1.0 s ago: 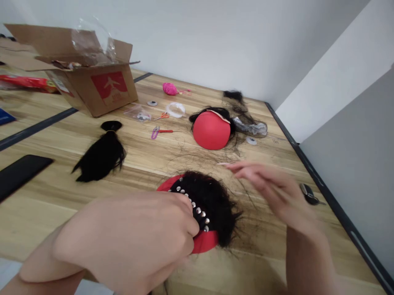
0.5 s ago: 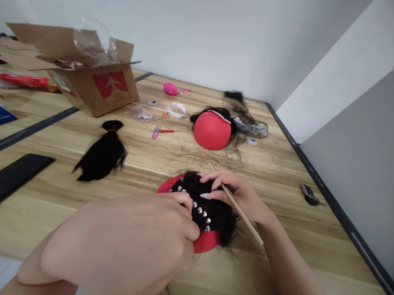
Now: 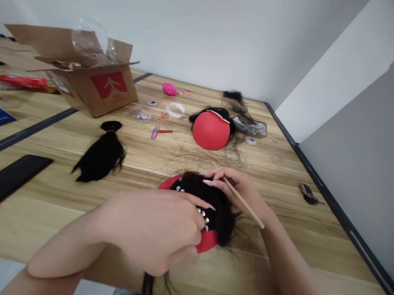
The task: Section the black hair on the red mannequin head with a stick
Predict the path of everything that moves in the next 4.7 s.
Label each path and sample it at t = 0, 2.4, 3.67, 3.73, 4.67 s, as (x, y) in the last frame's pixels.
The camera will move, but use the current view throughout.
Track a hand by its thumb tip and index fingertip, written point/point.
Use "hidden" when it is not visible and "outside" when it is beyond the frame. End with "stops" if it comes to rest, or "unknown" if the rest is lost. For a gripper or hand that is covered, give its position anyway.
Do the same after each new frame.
thin wooden stick: (240, 197) (293, 220) (278, 199) (276, 198) (261, 185)
right hand: (212, 180)/(215, 186) (210, 210)/(219, 223) (212, 197)/(218, 214) (212, 196)/(216, 213) (216, 187)/(212, 209)

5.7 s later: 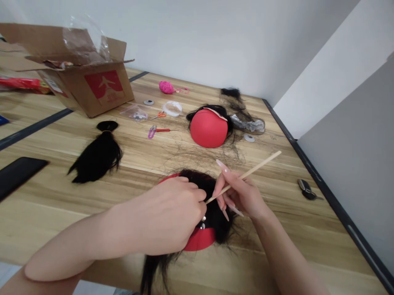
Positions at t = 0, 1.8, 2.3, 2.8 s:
right hand: (223, 169)/(213, 197) (221, 175)/(221, 196) (221, 181)/(220, 193) (221, 178)/(218, 193)

